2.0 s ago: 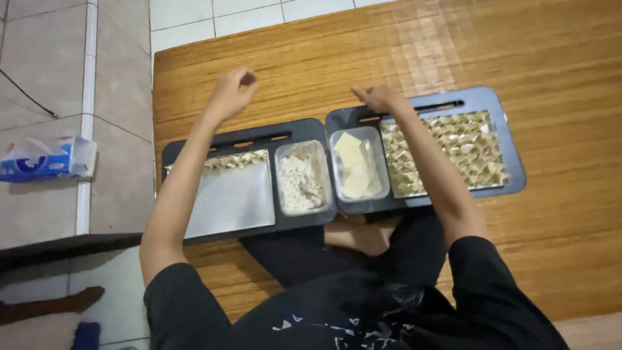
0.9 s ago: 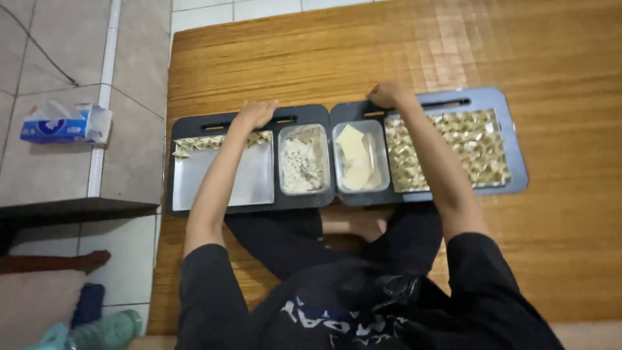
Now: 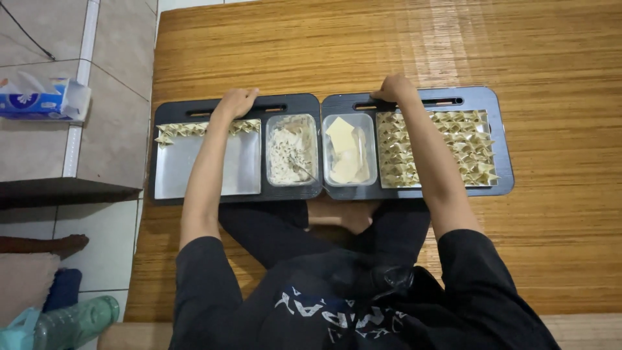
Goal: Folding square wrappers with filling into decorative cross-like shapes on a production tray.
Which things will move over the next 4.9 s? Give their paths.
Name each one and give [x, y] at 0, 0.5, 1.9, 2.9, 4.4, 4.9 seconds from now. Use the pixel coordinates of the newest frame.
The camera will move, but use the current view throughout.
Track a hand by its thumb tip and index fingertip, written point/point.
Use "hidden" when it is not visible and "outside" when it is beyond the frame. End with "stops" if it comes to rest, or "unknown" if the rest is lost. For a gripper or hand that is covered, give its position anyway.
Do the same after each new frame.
left hand: [257, 88]/[250, 99] [255, 90]/[249, 97] [204, 215]/[213, 211] [231, 214]/[230, 213] [306, 187]/[306, 172] [314, 182]/[315, 168]
right hand: [371, 96]/[383, 95] [375, 95]/[385, 94] [364, 106]/[366, 105] [362, 109]/[364, 105] [347, 168]/[350, 144] [347, 157]/[351, 144]

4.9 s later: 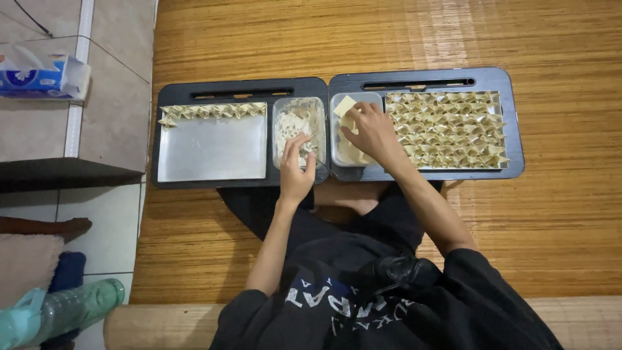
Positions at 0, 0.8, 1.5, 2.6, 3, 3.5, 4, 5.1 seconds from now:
metal fork: [317, 158] [317, 158] [317, 158] [294, 146] [295, 132] [297, 120] [303, 121] [304, 123]
square yellow dumpling wrapper: hidden [356, 121] [284, 147] [278, 142] [279, 142] [278, 141] [277, 141] [272, 126]
left hand: [311, 151]/[313, 137] [305, 152]/[304, 135] [278, 146]/[278, 138] [276, 150]/[268, 136] [278, 151]/[270, 137] [276, 146]/[265, 135] [277, 149]/[268, 135] [270, 133]/[259, 118]
right hand: [345, 129]/[349, 116] [361, 115]/[354, 104] [314, 162]/[319, 140] [318, 133]/[314, 130] [313, 124]/[310, 120] [315, 115]/[309, 113] [323, 112]/[320, 111] [321, 112]/[319, 112]

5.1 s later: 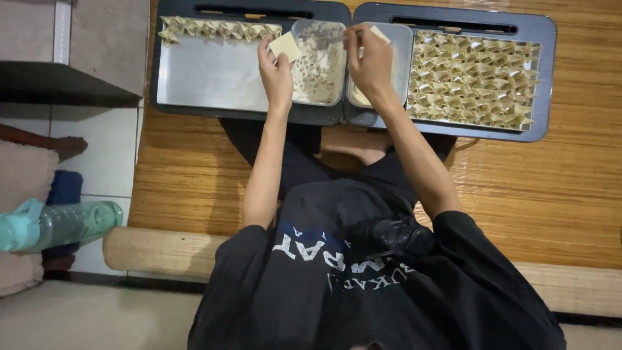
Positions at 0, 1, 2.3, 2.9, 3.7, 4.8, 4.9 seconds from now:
metal fork: [331, 40] [364, 20] [373, 42] [399, 25] [341, 72] hidden hidden
square yellow dumpling wrapper: [285, 48] [298, 47] [330, 41] [307, 34] [320, 50] [337, 67] [338, 68]
left hand: [282, 56]/[271, 35] [291, 52]/[288, 33] [317, 49]/[327, 26] [303, 48]/[292, 18] [320, 70]/[305, 40] [333, 87]/[324, 54] [333, 86]/[324, 54]
right hand: [347, 33]/[345, 33] [412, 34]/[405, 25] [393, 43]/[393, 41] [419, 33]/[419, 31] [352, 70]/[349, 58] [351, 61]/[350, 52] [351, 57]/[352, 51]

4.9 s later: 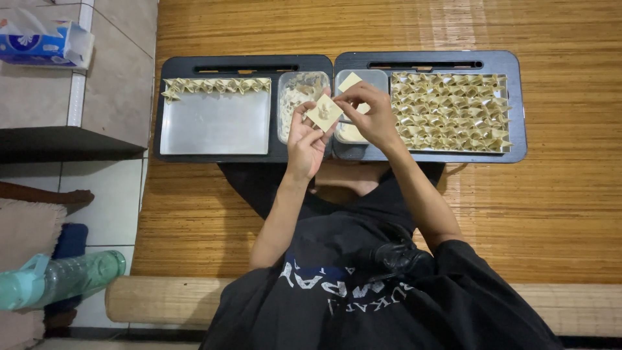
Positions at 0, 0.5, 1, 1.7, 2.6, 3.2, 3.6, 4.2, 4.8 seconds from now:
square yellow dumpling wrapper: [325, 113] [320, 108] [321, 106] [328, 110] [327, 114] [326, 98] [333, 103] [332, 105] [328, 109]
left hand: [322, 128]/[311, 102] [322, 121]/[308, 102] [326, 120]/[308, 104] [332, 123]/[315, 109] [335, 127]/[315, 102] [333, 111]/[311, 85] [329, 109]/[325, 98] stops
right hand: [335, 103]/[336, 98] [338, 108]/[336, 95] [337, 111]/[341, 87] [338, 116]/[338, 95] [338, 112]/[334, 96] [332, 111]/[334, 83] [332, 107]/[337, 91] [335, 108]/[334, 99] [336, 107]/[333, 101]

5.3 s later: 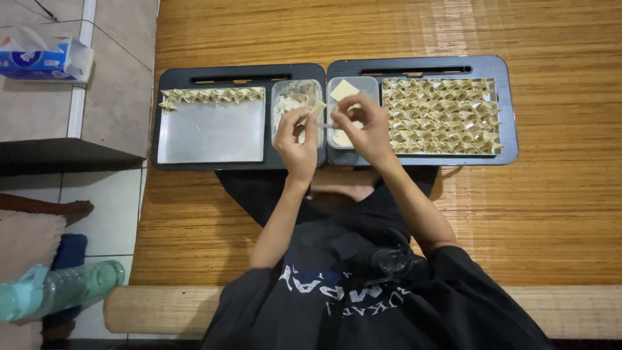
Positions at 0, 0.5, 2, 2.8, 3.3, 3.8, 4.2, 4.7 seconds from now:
square yellow dumpling wrapper: [316, 109] [324, 109] [328, 112] [324, 118] stops
left hand: [312, 114]/[311, 110] [327, 122]/[325, 114] [312, 119]/[314, 113] [333, 133]/[310, 104] [324, 125]/[304, 110] [321, 121]/[310, 110] [320, 121]/[317, 110] [319, 121]/[319, 112]
right hand: [333, 113]/[335, 104] [325, 118]/[328, 109] [338, 111]/[339, 110] [335, 112]/[335, 115] [335, 112]/[332, 114] [323, 123]/[321, 108] [326, 118]/[325, 105] [327, 117]/[326, 106]

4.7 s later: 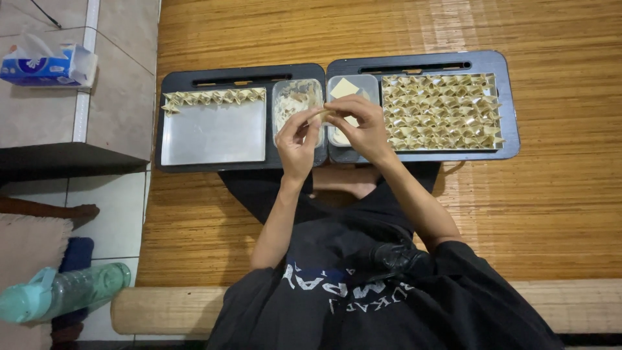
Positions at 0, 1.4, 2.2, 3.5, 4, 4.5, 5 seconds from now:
left hand: [319, 119]/[318, 110] [320, 116]/[307, 104] [322, 118]/[313, 106] [323, 120]/[312, 108] [323, 119]/[315, 110] [327, 121]/[319, 111] [330, 113]/[323, 103]
right hand: [326, 115]/[325, 104] [327, 114]/[326, 104] [329, 115]/[330, 108] [338, 114]/[337, 104] [337, 116]/[337, 111] [334, 118]/[336, 114] [337, 112]/[341, 106]

